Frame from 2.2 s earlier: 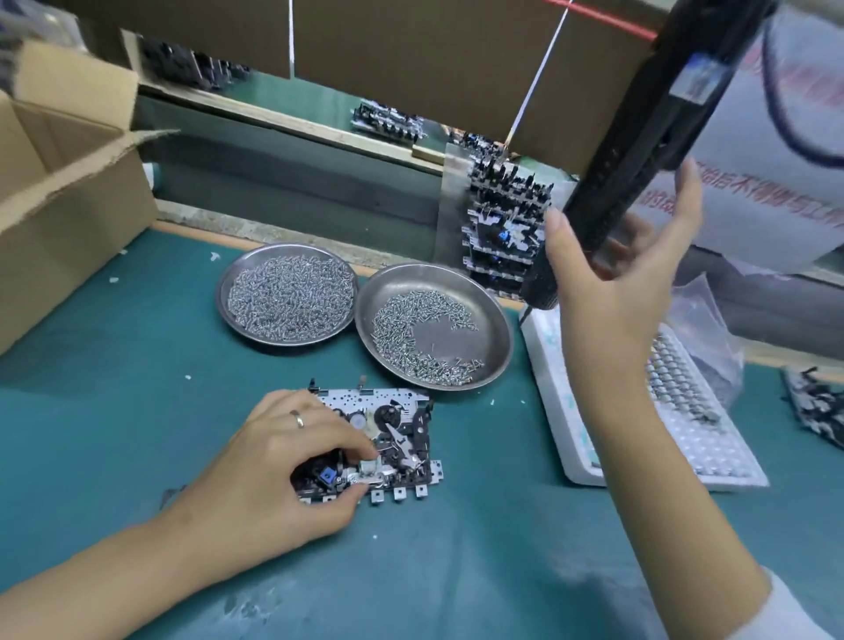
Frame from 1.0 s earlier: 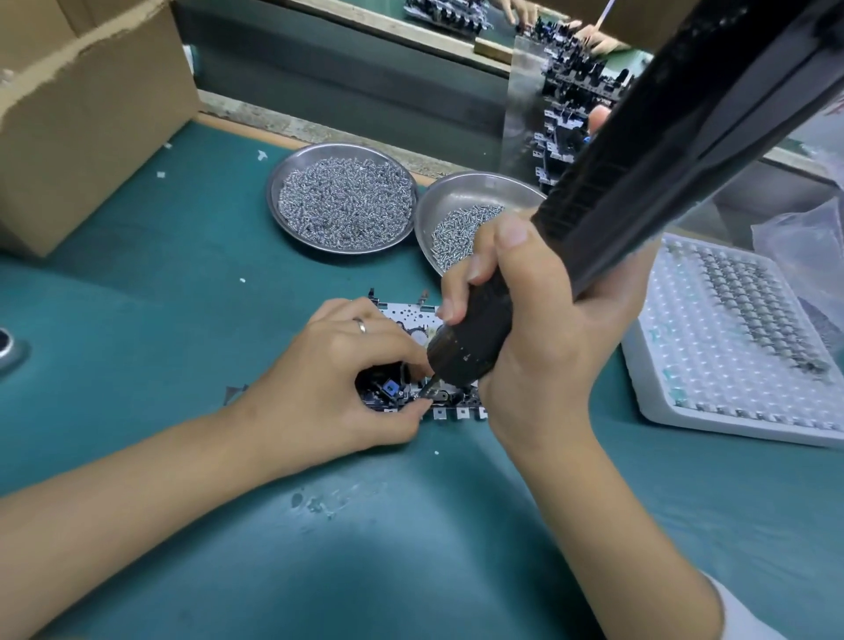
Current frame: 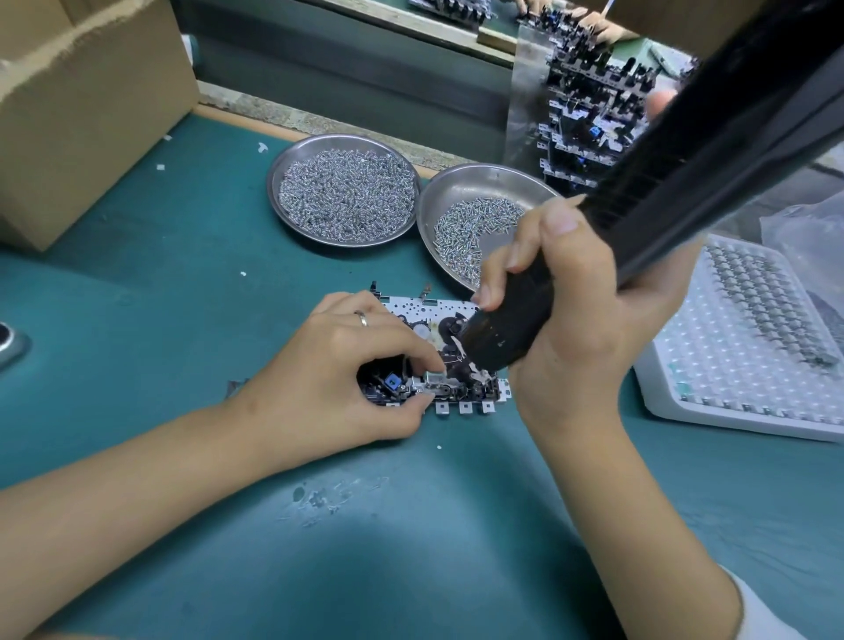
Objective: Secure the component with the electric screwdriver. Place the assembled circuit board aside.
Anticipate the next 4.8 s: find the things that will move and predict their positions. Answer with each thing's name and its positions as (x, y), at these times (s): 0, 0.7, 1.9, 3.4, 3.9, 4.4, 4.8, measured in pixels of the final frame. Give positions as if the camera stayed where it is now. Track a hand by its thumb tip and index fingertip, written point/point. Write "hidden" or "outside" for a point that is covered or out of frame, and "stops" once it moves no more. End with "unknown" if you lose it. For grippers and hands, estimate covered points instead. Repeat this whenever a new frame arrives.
black electric screwdriver: (686, 161) outside stops
black and silver circuit board: (425, 356) (429, 356) (434, 357) outside outside hidden hidden
black and silver circuit board: (592, 75) (592, 75) (592, 75) (592, 75) (546, 117) (488, 169) (429, 223)
left hand: (435, 395)/(443, 370) (435, 390)/(435, 367) (401, 300)/(398, 292) (444, 337)/(443, 315) unknown
right hand: (541, 210)/(577, 200) (546, 303)/(536, 276) (370, 427)/(365, 379) (546, 376)/(531, 342) (539, 305)/(522, 259) (536, 303)/(523, 259) (599, 294)/(589, 251)

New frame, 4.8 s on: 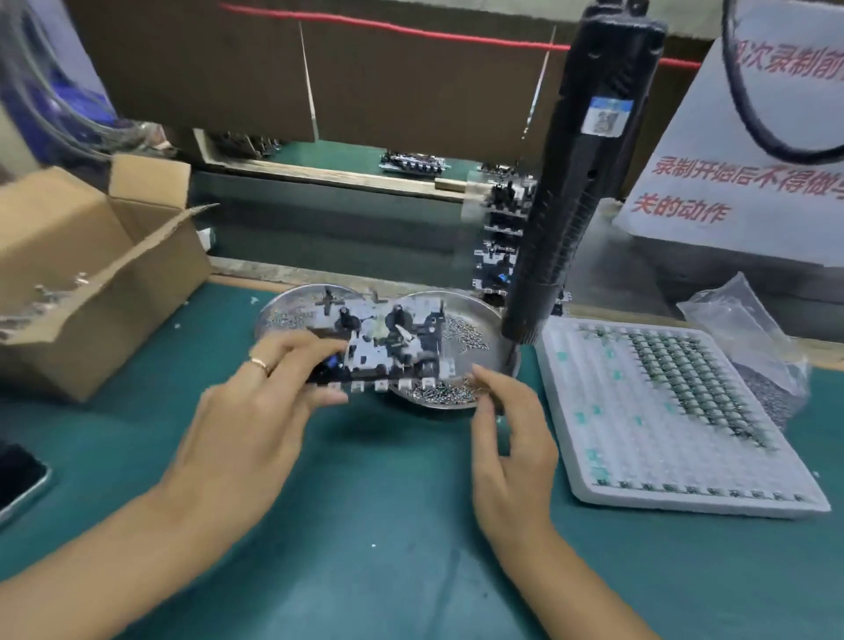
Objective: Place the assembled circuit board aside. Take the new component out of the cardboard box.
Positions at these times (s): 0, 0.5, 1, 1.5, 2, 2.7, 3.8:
black and silver circuit board: (380, 343) (361, 480) (355, 477) (342, 452) (311, 424) stops
bunch of grey metal levers: (40, 306) (40, 306) (40, 306) (89, 282) (78, 291) (46, 287) (98, 240)
left hand: (320, 396)/(350, 351) (332, 539)/(334, 497) (45, 273)/(90, 230) (78, 312)/(129, 273) (70, 324)/(130, 280) (50, 300)/(87, 279) (93, 243)/(127, 215)
right hand: (488, 398)/(473, 365) (352, 530)/(358, 464) (344, 540)/(357, 469) (329, 506)/(331, 460) (308, 483)/(300, 437) stops

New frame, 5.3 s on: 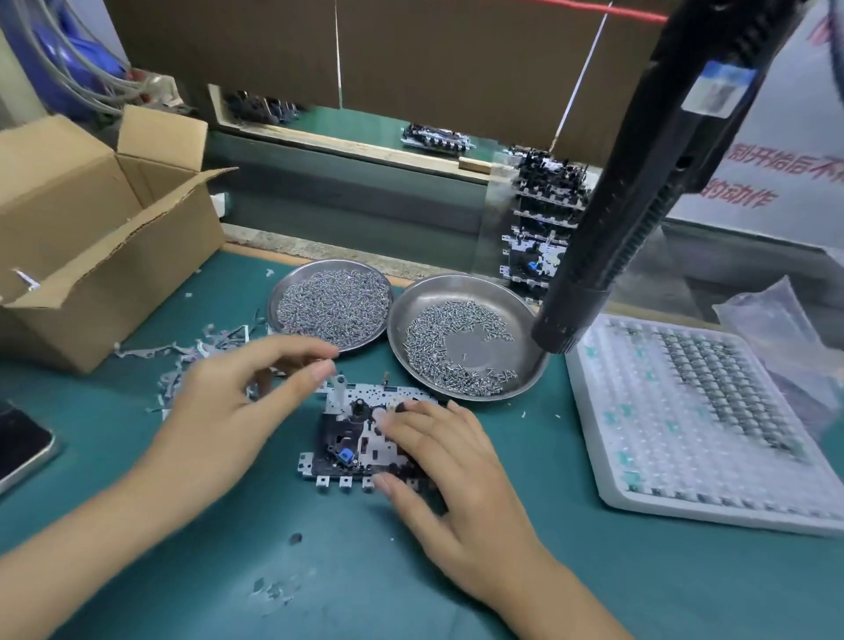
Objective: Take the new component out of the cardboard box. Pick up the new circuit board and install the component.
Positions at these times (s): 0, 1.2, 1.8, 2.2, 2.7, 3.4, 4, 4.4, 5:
black and silver circuit board: (376, 435) (391, 444) (392, 455) stops
single grey metal lever: hidden (427, 429) (411, 443) (417, 448) (416, 451) (430, 440) stops
left hand: (329, 376)/(344, 354) (431, 508)/(430, 406) (416, 458)/(410, 435) (400, 471)/(404, 455) (402, 476)/(409, 452) (401, 477)/(413, 436) (407, 469)/(414, 427) (349, 324)/(345, 294) (330, 317)/(338, 301)
right hand: (379, 469)/(378, 421) (435, 417)/(448, 403) (414, 439)/(418, 433) (432, 446)/(418, 430) (424, 455)/(406, 441) (428, 467)/(424, 472) (437, 438)/(428, 449) stops

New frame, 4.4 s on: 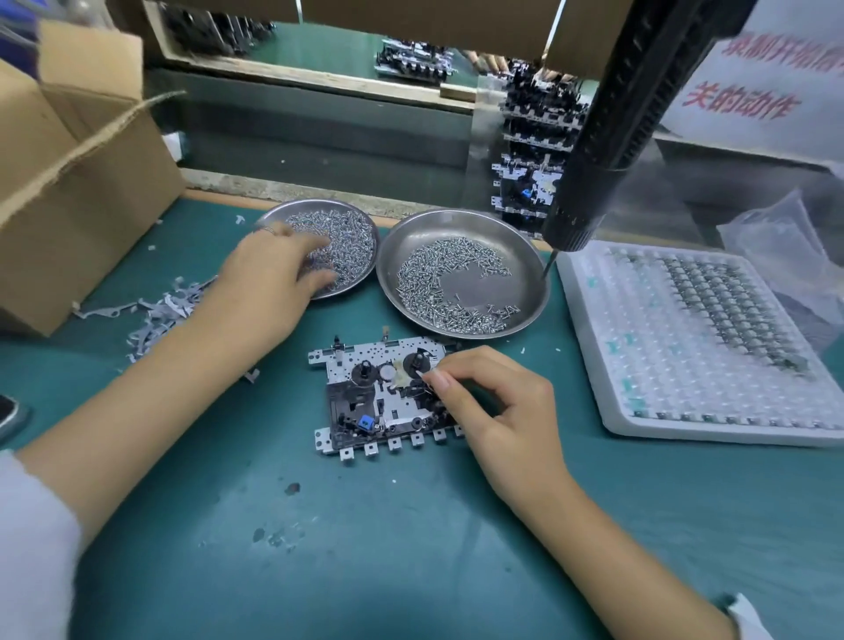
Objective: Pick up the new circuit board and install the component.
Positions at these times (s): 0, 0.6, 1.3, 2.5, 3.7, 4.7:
left hand: (332, 266)/(324, 234) (310, 258)/(317, 241) (359, 296)/(356, 275) (406, 320)/(404, 307) (409, 330)/(405, 312) (388, 308)/(400, 293)
right hand: (433, 374)/(428, 386) (431, 372)/(425, 386) (471, 313)/(467, 317) (426, 316)/(429, 303) (415, 324)/(396, 332) (506, 322)/(493, 323)

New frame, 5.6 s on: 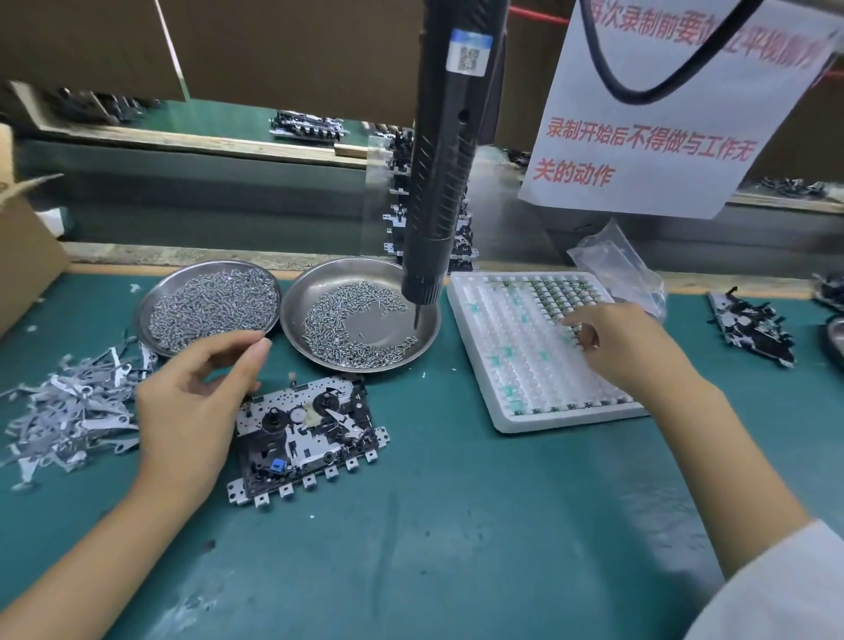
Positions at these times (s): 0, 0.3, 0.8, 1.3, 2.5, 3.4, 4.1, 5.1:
black electric screwdriver: (451, 125) (451, 125) (451, 125) (451, 125) (451, 125) (451, 125) (451, 125) (397, 209)
small silver and green component: (578, 329) (577, 331) (476, 349) (325, 375) (312, 427) (308, 452) stops
left hand: (262, 345)/(262, 332) (268, 350)/(268, 335) (289, 361)/(286, 336) (315, 385)/(317, 352) (312, 432)/(315, 393) (305, 467)/(306, 428) (314, 464)/(315, 445) (316, 465)/(315, 443)
right hand: (602, 339)/(559, 317) (599, 337)/(557, 316) (447, 406)/(438, 404) (331, 387)/(329, 359) (319, 433)/(307, 419) (318, 460)/(307, 451) (442, 298)/(461, 258) (294, 272)/(316, 259)

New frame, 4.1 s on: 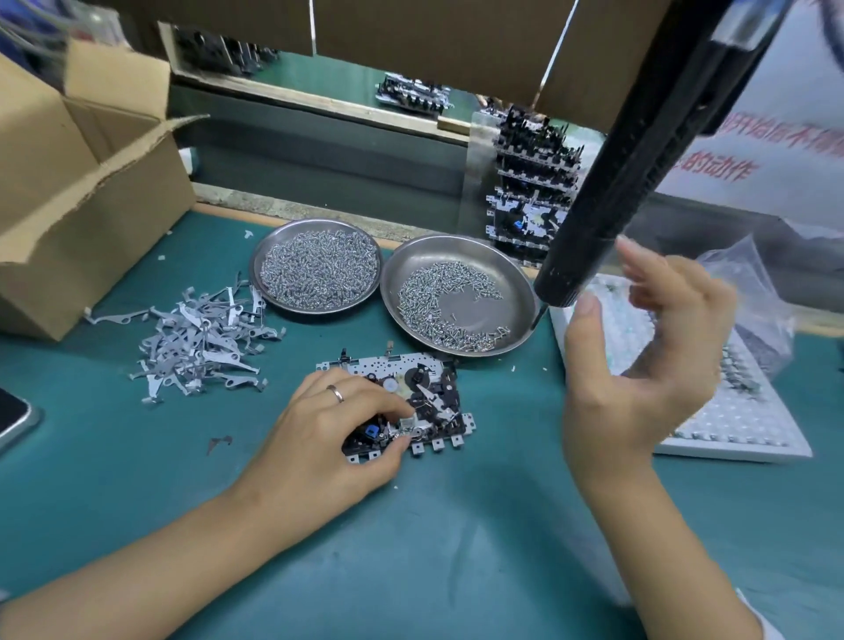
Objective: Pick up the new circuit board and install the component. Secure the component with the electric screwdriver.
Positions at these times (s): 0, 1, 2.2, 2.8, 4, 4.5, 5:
black electric screwdriver: (653, 125) (563, 190) (542, 228) (551, 215) (609, 167) stops
right hand: (589, 291)/(625, 252) (463, 239)/(482, 229) (440, 265)/(456, 261) (453, 251)/(485, 246) (442, 385)/(426, 400) stops

